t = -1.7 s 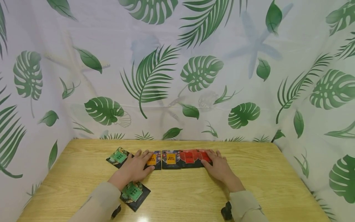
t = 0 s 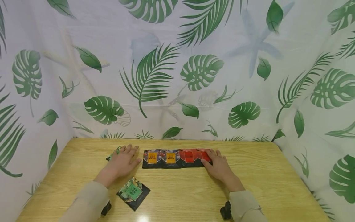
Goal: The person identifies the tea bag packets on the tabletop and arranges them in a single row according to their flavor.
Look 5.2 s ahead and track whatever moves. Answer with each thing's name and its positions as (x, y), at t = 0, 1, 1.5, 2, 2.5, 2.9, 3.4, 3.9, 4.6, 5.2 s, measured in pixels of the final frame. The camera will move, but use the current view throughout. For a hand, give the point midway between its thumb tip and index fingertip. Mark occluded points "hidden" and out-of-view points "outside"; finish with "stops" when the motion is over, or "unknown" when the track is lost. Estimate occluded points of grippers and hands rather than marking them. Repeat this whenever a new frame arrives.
black tea packet with green label: (118, 156) (120, 157) (120, 157) (121, 158) (123, 159) (125, 160) (127, 160) (130, 159) hidden hidden
left hand: (148, 149) (131, 150) (131, 151) (133, 153) (136, 154) (138, 154) unknown

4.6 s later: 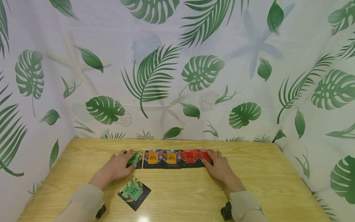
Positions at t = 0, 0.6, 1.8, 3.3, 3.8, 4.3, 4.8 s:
black tea packet with green label: (134, 193) (134, 193) (134, 192) (129, 192) (122, 188) (117, 183) (112, 176)

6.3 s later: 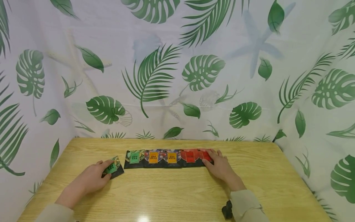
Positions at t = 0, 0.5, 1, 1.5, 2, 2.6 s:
black tea packet with green label: (112, 168) (111, 168) (110, 167) (111, 164) (112, 162) (114, 160)
left hand: (125, 163) (126, 162) (126, 162) (127, 159) (129, 157) (130, 154)

